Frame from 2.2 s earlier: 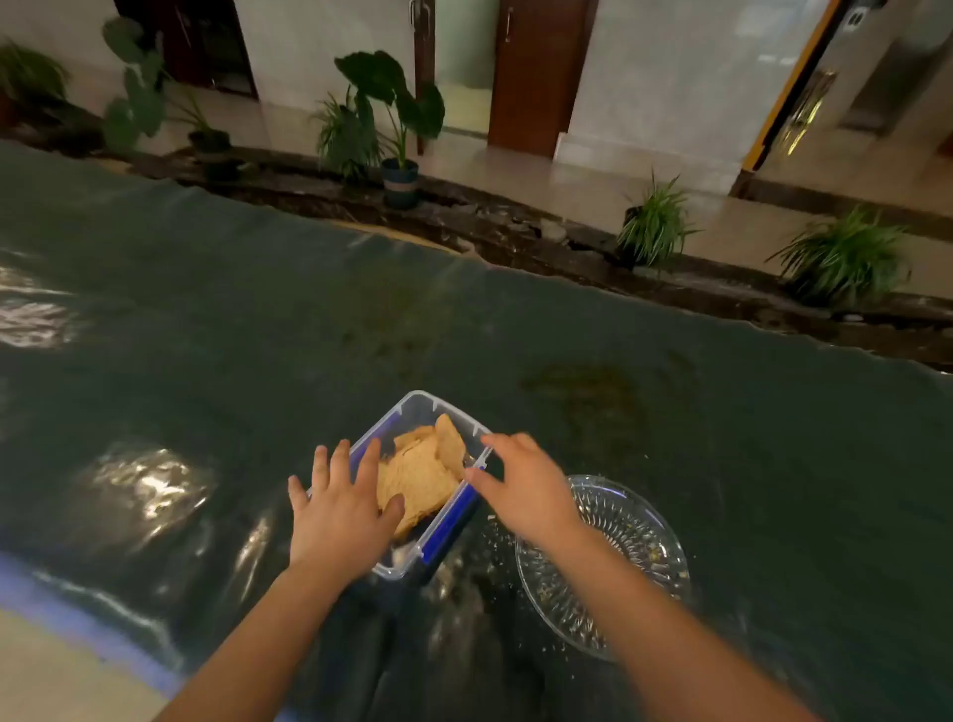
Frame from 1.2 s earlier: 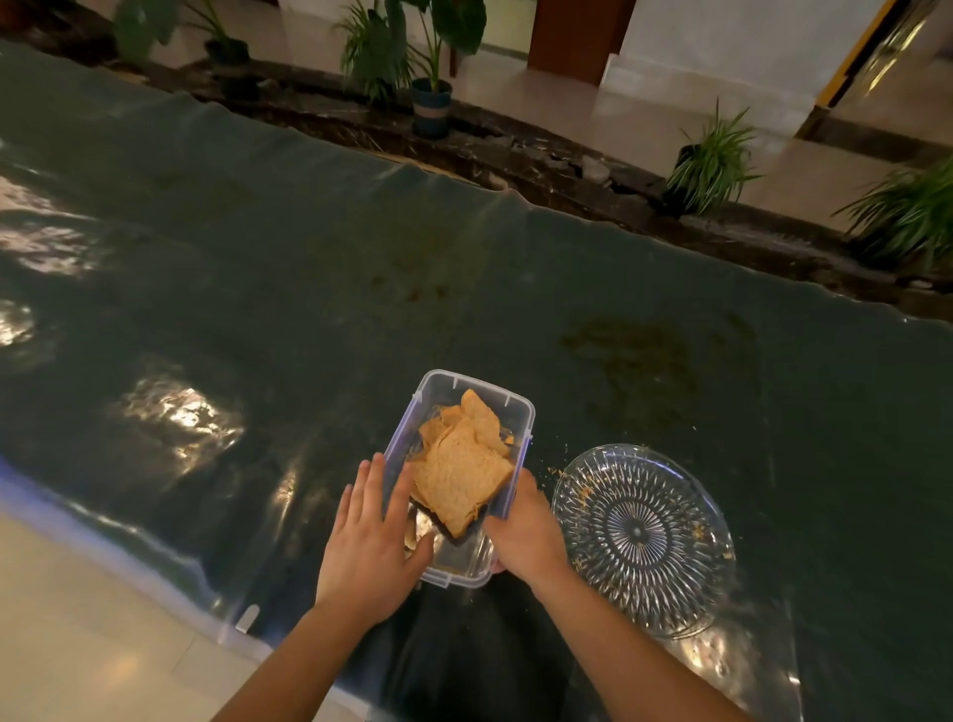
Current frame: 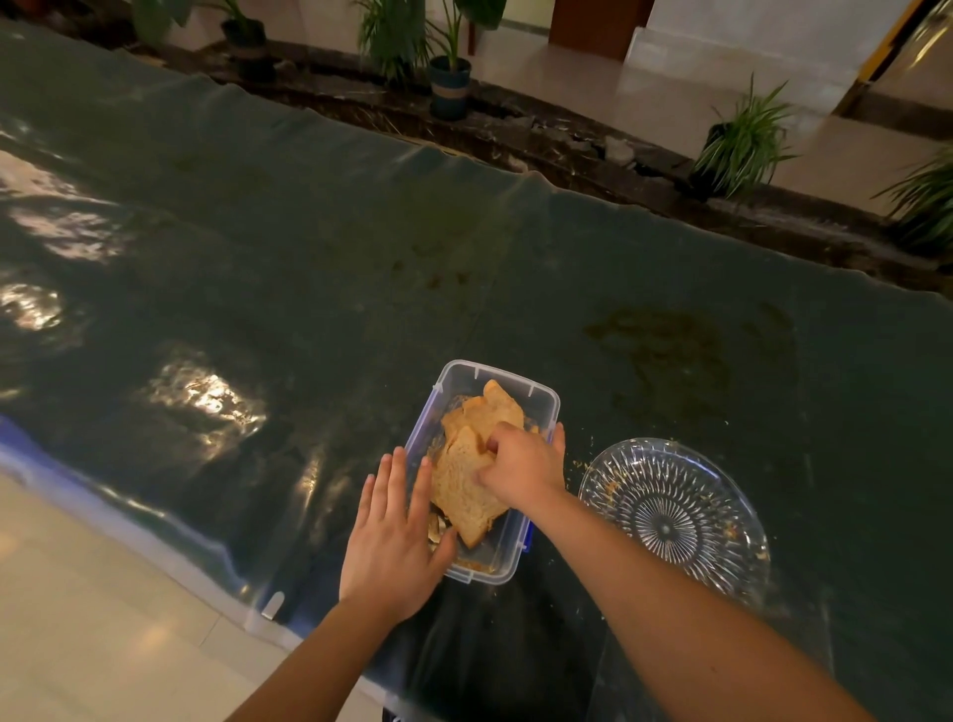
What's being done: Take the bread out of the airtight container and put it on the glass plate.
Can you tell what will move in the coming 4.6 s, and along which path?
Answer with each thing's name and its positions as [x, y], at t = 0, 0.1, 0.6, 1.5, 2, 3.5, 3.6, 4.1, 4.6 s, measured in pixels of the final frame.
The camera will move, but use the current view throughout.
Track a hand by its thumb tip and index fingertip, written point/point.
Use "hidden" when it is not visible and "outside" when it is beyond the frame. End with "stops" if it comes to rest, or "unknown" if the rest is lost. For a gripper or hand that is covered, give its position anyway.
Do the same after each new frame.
square bread slice: hidden hidden [510, 437] [645, 514] [645, 517] [646, 509] stops
square bread slice: [468, 485] [470, 481] [539, 434] [675, 525] stops
cracked bread slice: [463, 418] [463, 418] [463, 418] [463, 418] [463, 418] [467, 460] [466, 458] [493, 441] [590, 457]
bread slice with rounded corner: [496, 409] [496, 409] [496, 409] [496, 409] [496, 409] [470, 425] [470, 423] [491, 411] [597, 418]
right hand: [477, 466]/[486, 454] [481, 461]/[489, 448] [550, 417]/[567, 398] [693, 527]/[712, 514] [696, 530]/[718, 512] [470, 447]/[503, 412] [476, 437]/[504, 408] [490, 407]/[517, 386] [597, 411]/[621, 395]

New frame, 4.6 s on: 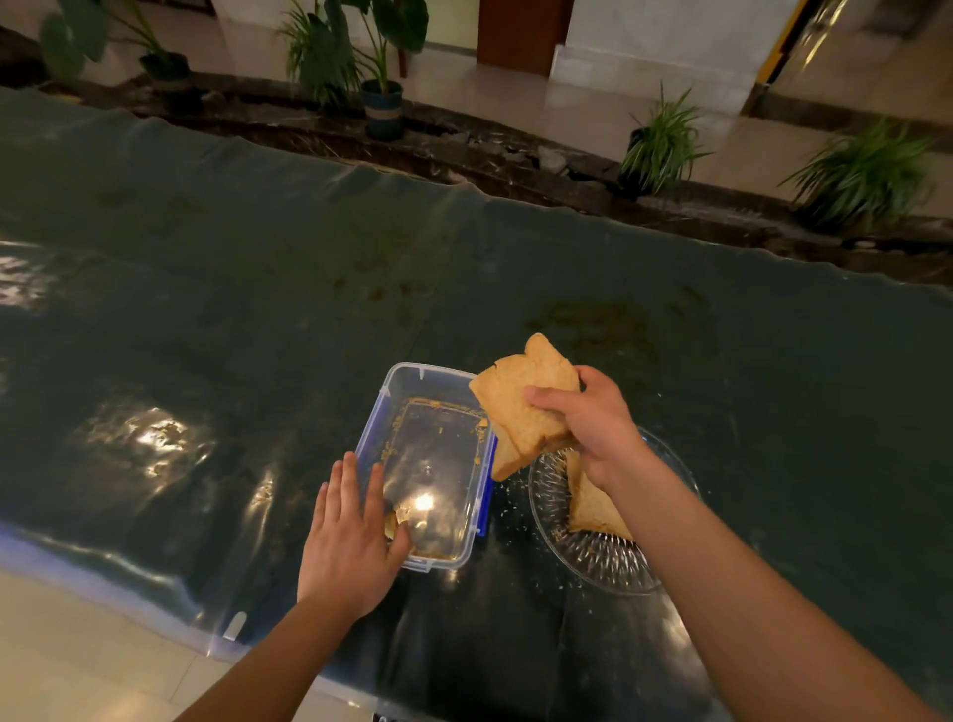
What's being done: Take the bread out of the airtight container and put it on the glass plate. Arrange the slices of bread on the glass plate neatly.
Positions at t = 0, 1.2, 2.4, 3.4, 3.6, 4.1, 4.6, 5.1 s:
clear plastic container with blue clips: [424, 466] [425, 465] [373, 438] stops
square bread slice: [591, 481] [591, 481] [591, 481] [614, 461] [613, 445] [614, 435] stops
square bread slice: [599, 503] [599, 503] [599, 503] [630, 470] [630, 453] [629, 444] [629, 441] [634, 454]
cracked bread slice: [520, 430] [616, 531] [617, 527] [632, 498] [636, 478] [642, 464] [648, 454] [657, 468]
bread slice with rounded corner: [526, 396] [633, 523] [632, 529] [629, 525] [631, 504] [632, 491] [632, 484] [642, 497]
left hand: [404, 518]/[373, 465] [377, 506]/[348, 457] [417, 457]/[419, 428] [599, 461]/[594, 443] [602, 445]/[604, 427] [606, 441]/[618, 422] [631, 472]/[598, 426] [634, 491]/[603, 435]
right hand: [524, 389]/[547, 373] [655, 527]/[668, 518] [659, 518]/[665, 500] [640, 476]/[648, 463] [637, 456]/[648, 445] [633, 446]/[650, 430] [632, 475]/[650, 436] [643, 486]/[663, 452]

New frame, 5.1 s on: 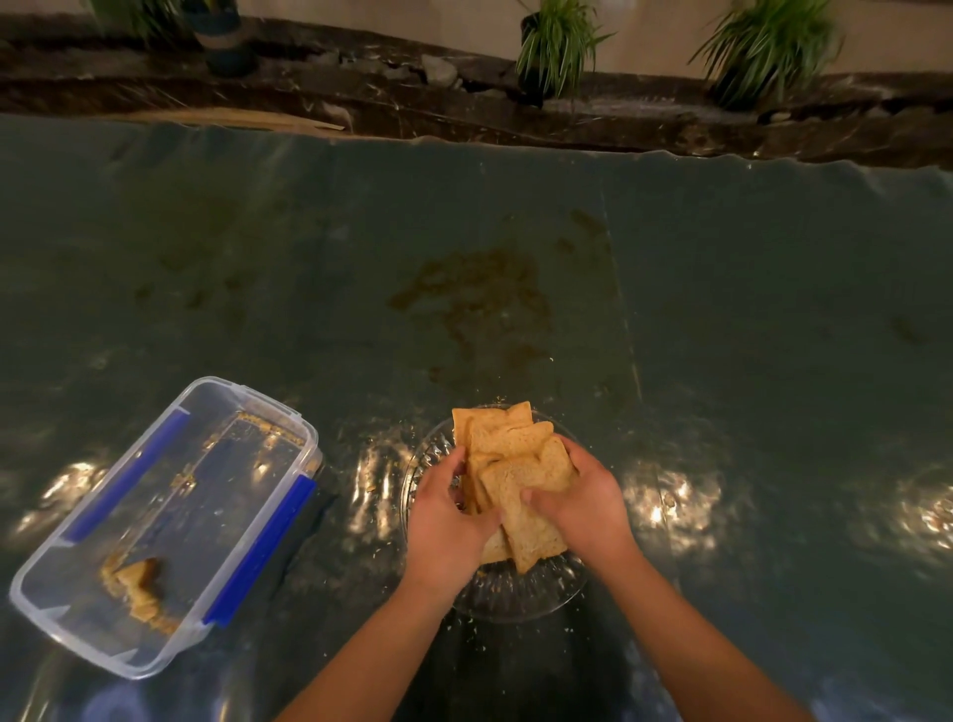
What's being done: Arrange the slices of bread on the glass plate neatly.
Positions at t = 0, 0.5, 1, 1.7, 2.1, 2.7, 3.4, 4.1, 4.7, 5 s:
square bread slice: [508, 460] [505, 513] [503, 511] [496, 541] stops
cracked bread slice: [499, 517] [498, 587] [499, 581] [506, 585] [506, 585] [506, 585] [506, 585] [509, 584] [491, 563] [469, 545]
bread slice with rounded corner: [530, 502] [531, 561] [529, 555] [525, 549] [523, 552] [569, 468] stops
left hand: [510, 509]/[470, 444] [515, 556]/[476, 494] [508, 543]/[487, 508] [468, 544]/[459, 511] [474, 566]/[473, 528] [473, 564]/[480, 531] [462, 567]/[465, 529] [466, 571]/[481, 540] [458, 553]/[464, 549] [446, 540]/[465, 539]
right hand: [525, 494]/[548, 442] [525, 545]/[545, 489] [521, 536]/[544, 482] [538, 535]/[557, 505] [538, 523]/[547, 520] [580, 468]/[588, 455] [605, 499]/[619, 473] [531, 562]/[548, 552] [497, 552]/[509, 553] [480, 528]/[490, 528]

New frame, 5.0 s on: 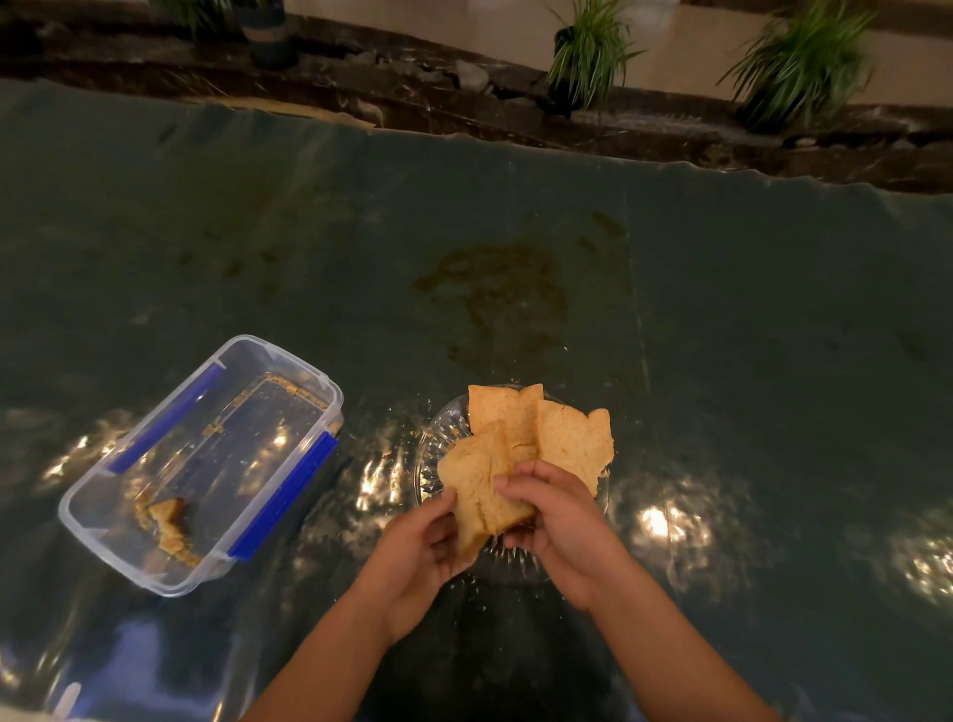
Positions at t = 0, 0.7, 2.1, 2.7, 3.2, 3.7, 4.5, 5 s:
square bread slice: [516, 465] [516, 465] [511, 503] [510, 513] stops
cracked bread slice: [485, 485] [468, 447] [474, 461] stops
bread slice with rounded corner: [575, 445] [575, 445] [575, 445] [575, 445] [572, 454] [559, 447] [556, 466] [556, 466]
left hand: [458, 497]/[474, 500] [445, 456]/[430, 425] [477, 526]/[474, 521] [484, 538]/[481, 508] [495, 515]/[500, 456] [482, 505]/[501, 457] [481, 535]/[472, 520] [485, 544]/[484, 512]
right hand: [492, 483]/[501, 485] [496, 453]/[499, 445] [543, 515]/[548, 512] [553, 516]/[552, 516] [580, 478]/[603, 469] [565, 457]/[574, 461] [570, 515]/[584, 496] [553, 530]/[552, 517]

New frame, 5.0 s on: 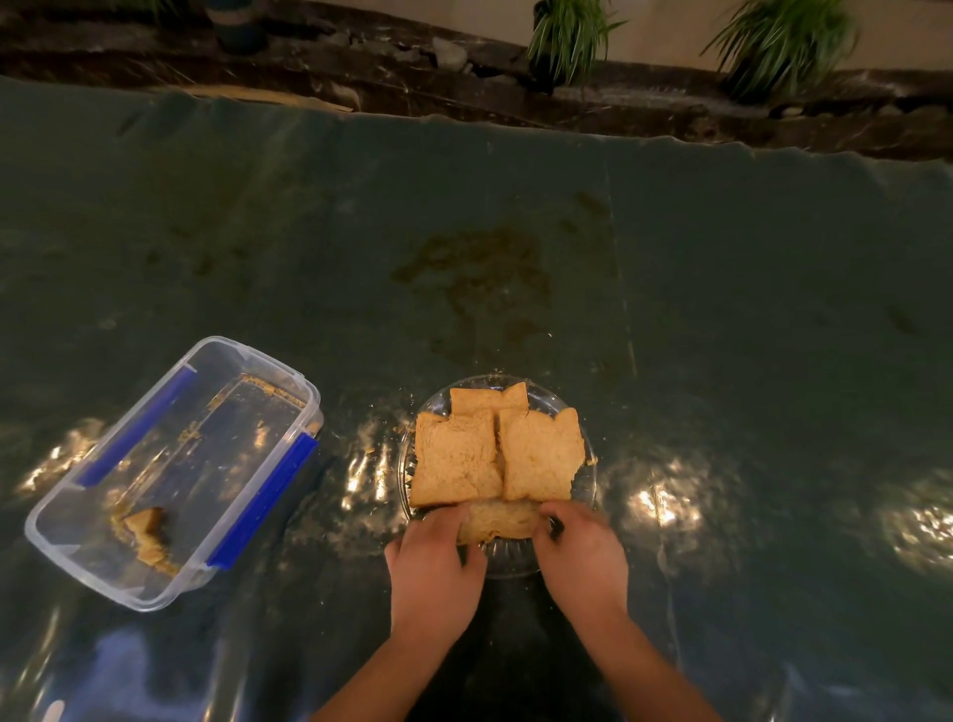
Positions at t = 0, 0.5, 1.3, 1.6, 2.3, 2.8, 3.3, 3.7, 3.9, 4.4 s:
left hand: [471, 540]/[470, 507] [472, 578]/[470, 549] [470, 454]/[453, 411] [464, 421]/[457, 387] [438, 487]/[424, 442] [446, 499]/[425, 445] [453, 520]/[433, 450] [445, 514]/[431, 449] [451, 501]/[436, 435] [452, 476]/[438, 420]
right hand: [540, 522]/[539, 509] [533, 539]/[536, 524] [544, 434]/[542, 409] [527, 429]/[528, 417] [578, 484]/[585, 466] [570, 481]/[584, 455] [560, 515]/[577, 476] [565, 511]/[576, 472] [564, 471]/[576, 431] [556, 462]/[567, 425]

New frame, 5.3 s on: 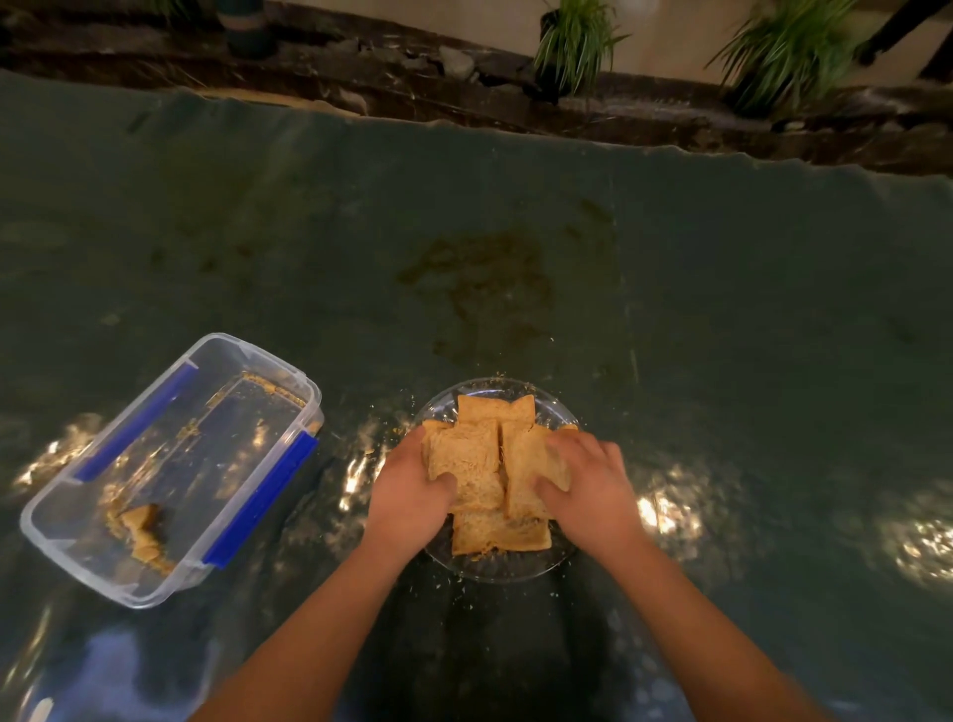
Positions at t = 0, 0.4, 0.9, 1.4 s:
left hand: [446, 478]/[452, 440] [447, 481]/[461, 439] [446, 484]/[457, 441] [441, 497]/[445, 450]
right hand: [537, 477]/[546, 436] [518, 487]/[545, 418] [505, 481]/[535, 414] [562, 500]/[580, 469]

